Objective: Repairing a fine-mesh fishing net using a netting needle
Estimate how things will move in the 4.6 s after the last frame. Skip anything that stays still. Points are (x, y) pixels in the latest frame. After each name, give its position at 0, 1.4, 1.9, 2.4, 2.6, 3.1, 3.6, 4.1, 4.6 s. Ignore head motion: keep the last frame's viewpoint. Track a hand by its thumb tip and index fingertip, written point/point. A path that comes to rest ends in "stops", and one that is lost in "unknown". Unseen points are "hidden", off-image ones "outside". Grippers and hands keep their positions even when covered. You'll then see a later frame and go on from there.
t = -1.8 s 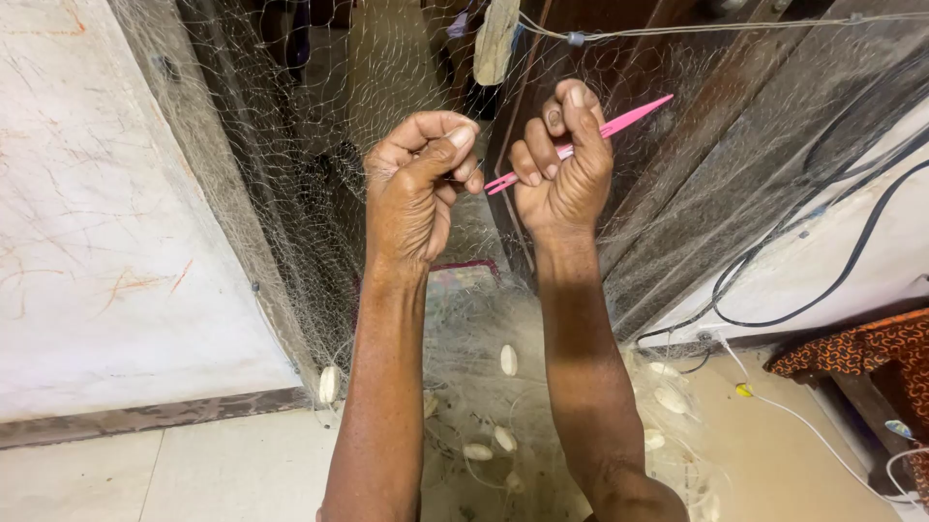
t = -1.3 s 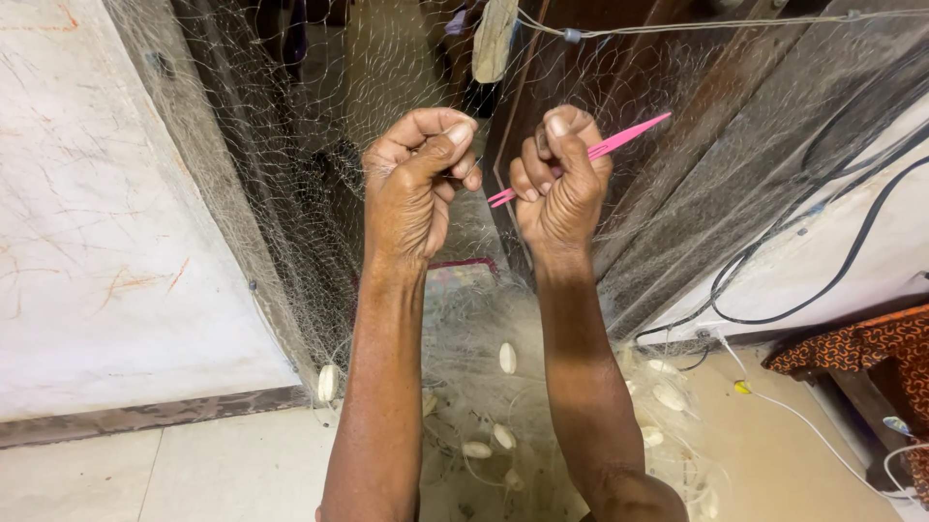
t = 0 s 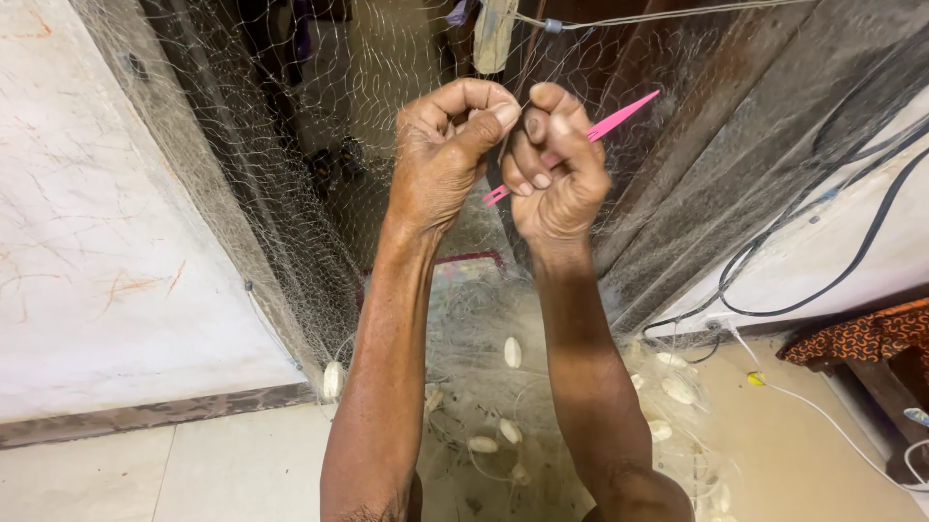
pink plastic netting needle: (570, 146) (574, 158) (565, 172) (582, 158) (579, 165) (581, 173) (581, 168) (579, 149) (573, 151)
left hand: (512, 108)/(515, 114) (491, 121)/(495, 106) (516, 117)/(517, 119) (515, 121)/(513, 124) (514, 122)/(513, 123) (510, 123)/(509, 126) (518, 131)/(517, 125) (519, 130)/(520, 120) (517, 105)/(530, 83)
right hand: (550, 121)/(538, 97) (533, 135)/(537, 142) (524, 145)/(523, 154) (551, 131)/(549, 109) (548, 135)/(546, 139) (553, 145)/(553, 152) (552, 139)/(553, 133) (540, 122)/(535, 116) (538, 133)/(538, 133)

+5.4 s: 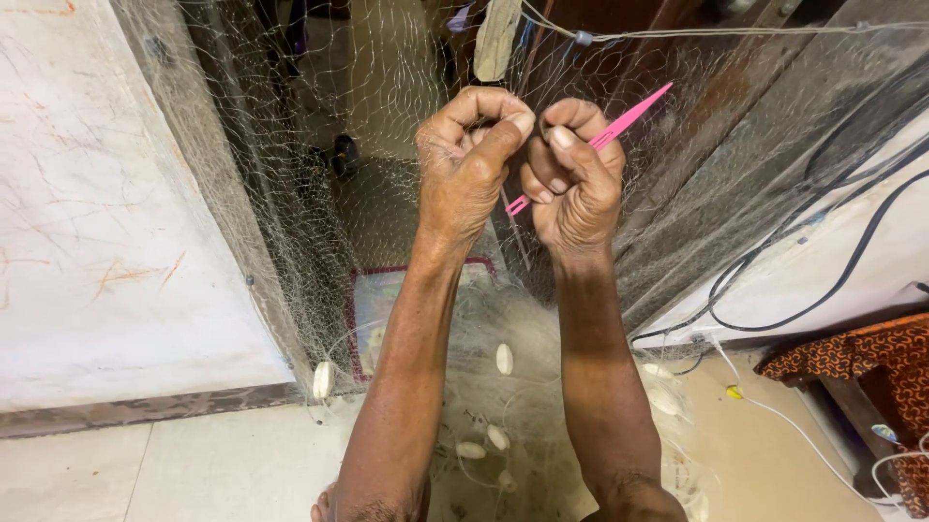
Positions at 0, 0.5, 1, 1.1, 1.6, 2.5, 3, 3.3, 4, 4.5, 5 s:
pink plastic netting needle: (591, 146) (593, 129) (593, 141) (594, 140) (602, 150) (602, 163) (616, 153) (624, 141) (606, 158) (591, 153) (622, 167)
fine-mesh fishing net with white floats: (511, 191) (510, 188) (515, 190) (516, 190) (517, 190) (519, 191) (530, 190) stops
left hand: (524, 120)/(525, 122) (523, 119)/(524, 125) (526, 123)/(524, 128) (524, 122)/(526, 125) (528, 124)/(529, 125) (535, 121)/(547, 108) (549, 107)/(549, 117) (556, 108)/(556, 115) (551, 113)/(558, 120) (550, 124)/(557, 130) (549, 120)/(549, 127)
right hand: (556, 133)/(553, 121) (550, 109)/(549, 113) (560, 122)/(557, 134) (564, 122)/(563, 134) (562, 132)/(562, 135) (567, 141)/(564, 149) (577, 132)/(577, 140) (567, 126)/(559, 107) (573, 120)/(569, 123) (571, 135)/(572, 127) (580, 138)/(582, 138)

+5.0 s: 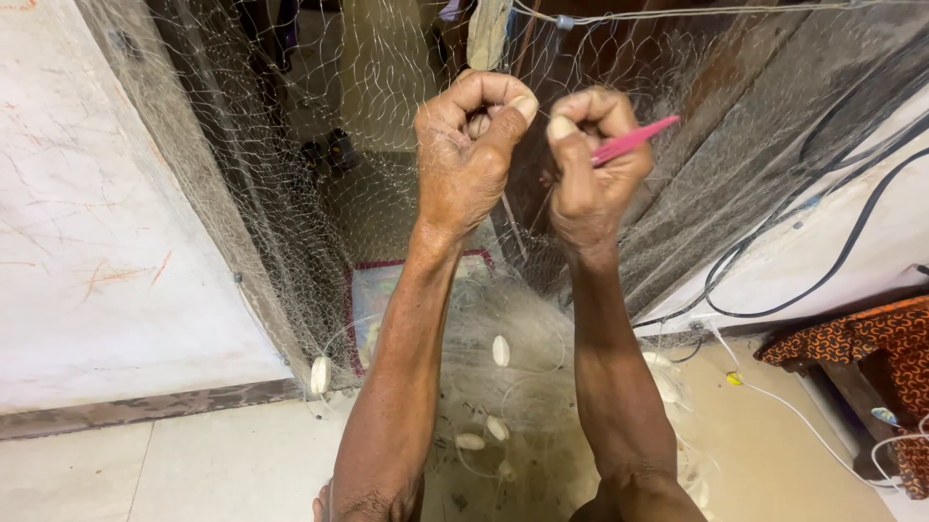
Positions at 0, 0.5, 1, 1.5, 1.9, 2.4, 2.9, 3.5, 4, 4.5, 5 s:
pink plastic netting needle: (604, 152) (605, 162) (596, 166) (599, 159) (599, 161) (613, 161) (637, 164) (628, 191) (657, 190) (632, 196) (643, 198)
fine-mesh fishing net with white floats: (517, 183) (516, 183) (507, 183) (507, 184) (493, 188) (508, 185) (517, 179) (519, 182) (516, 185) (517, 186) (525, 189)
left hand: (528, 106)/(527, 112) (522, 108)/(529, 104) (525, 106)/(528, 89) (517, 118)/(515, 121) (511, 118)/(509, 120) (512, 116)/(515, 116) (513, 112)/(512, 106) (517, 112)/(520, 95) (476, 90)/(483, 89) (521, 97)/(513, 57) (533, 108)/(529, 108)
right hand: (560, 123)/(562, 123) (561, 130)/(560, 142) (551, 136)/(552, 147) (556, 136)/(555, 141) (557, 136)/(558, 144) (577, 123)/(575, 123) (611, 115)/(602, 114) (586, 149)/(586, 153) (615, 152)/(619, 156) (586, 161)/(590, 166) (597, 163)/(601, 168)

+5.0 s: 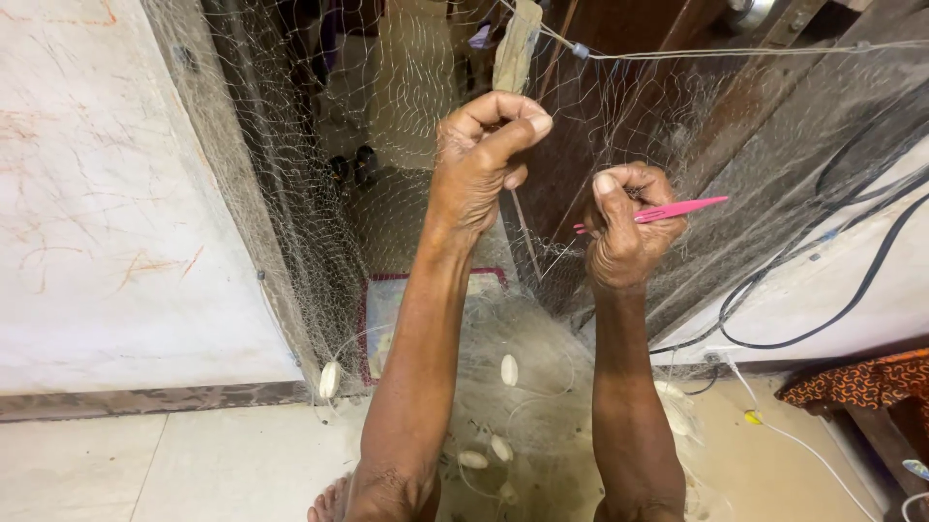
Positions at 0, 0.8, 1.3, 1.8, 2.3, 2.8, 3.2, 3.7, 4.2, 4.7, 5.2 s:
left hand: (545, 125)/(541, 124) (546, 125)/(542, 130) (551, 122)/(545, 127) (569, 122)/(548, 101) (569, 121)/(548, 94) (566, 139)/(549, 89) (560, 141)/(549, 93) (546, 151)/(555, 104) (542, 156)/(560, 121) (544, 121)/(551, 118) (537, 128)/(533, 139)

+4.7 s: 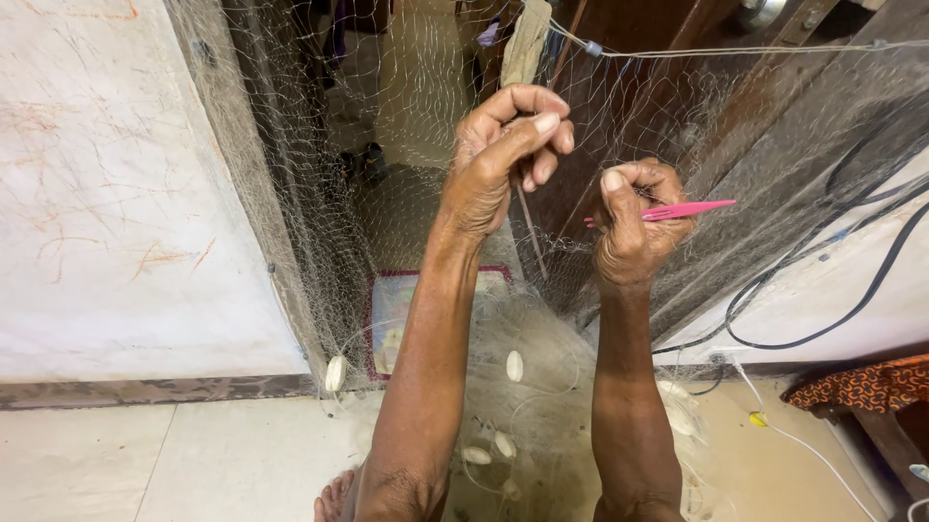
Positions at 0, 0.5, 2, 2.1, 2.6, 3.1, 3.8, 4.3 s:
pink plastic netting needle: (658, 213) (662, 213) (669, 213) (668, 213) (664, 212) (651, 210) (530, 269) (838, 331)
fine-mesh fishing net with white floats: (540, 199) (543, 199) (544, 198) (543, 199) (542, 200) (530, 200) (522, 194) (518, 196)
left hand: (555, 117)/(563, 114) (548, 124)/(544, 135) (568, 135)/(570, 130) (564, 141)/(566, 123) (566, 156)/(572, 137) (557, 167)/(566, 142) (554, 154)/(567, 132) (541, 118)/(564, 138)
right hand: (615, 178)/(620, 183) (617, 176)/(623, 183) (622, 175)/(629, 180) (618, 175)/(624, 177) (615, 174)/(620, 173) (605, 173)/(610, 174) (489, 251)/(482, 249) outside/(888, 316)

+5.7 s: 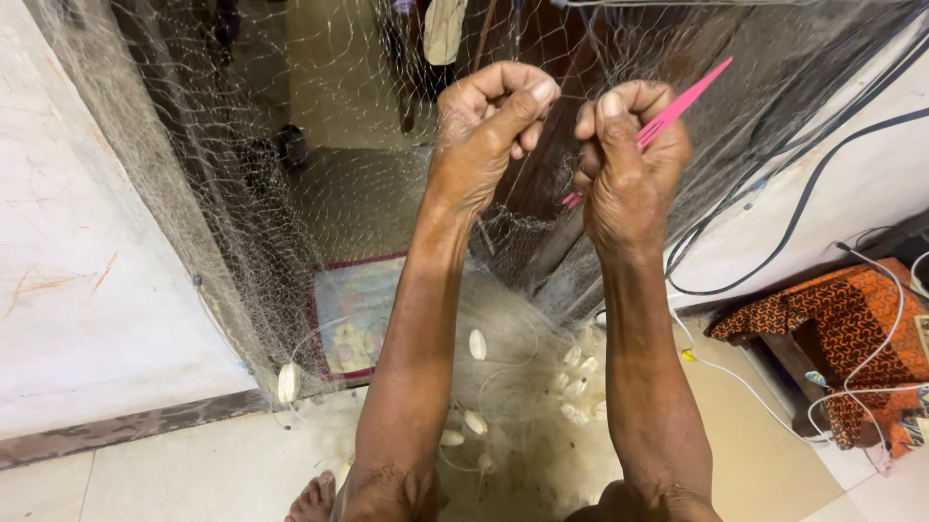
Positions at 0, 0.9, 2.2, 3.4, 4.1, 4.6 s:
pink plastic netting needle: (649, 130) (653, 116) (637, 153) (824, 172) (645, 111) (668, 94)
fine-mesh fishing net with white floats: (525, 177) (533, 184) (517, 188) (498, 191) (478, 189) (468, 190)
left hand: (550, 89)/(554, 94) (552, 109)/(553, 119) (521, 113)/(520, 122) (508, 115)/(509, 122) stops
right hand: (610, 95)/(613, 109) (587, 93)/(581, 99) (585, 123)/(589, 137) (878, 146)/(833, 96) (630, 116)/(587, 92) (626, 96)/(605, 92)

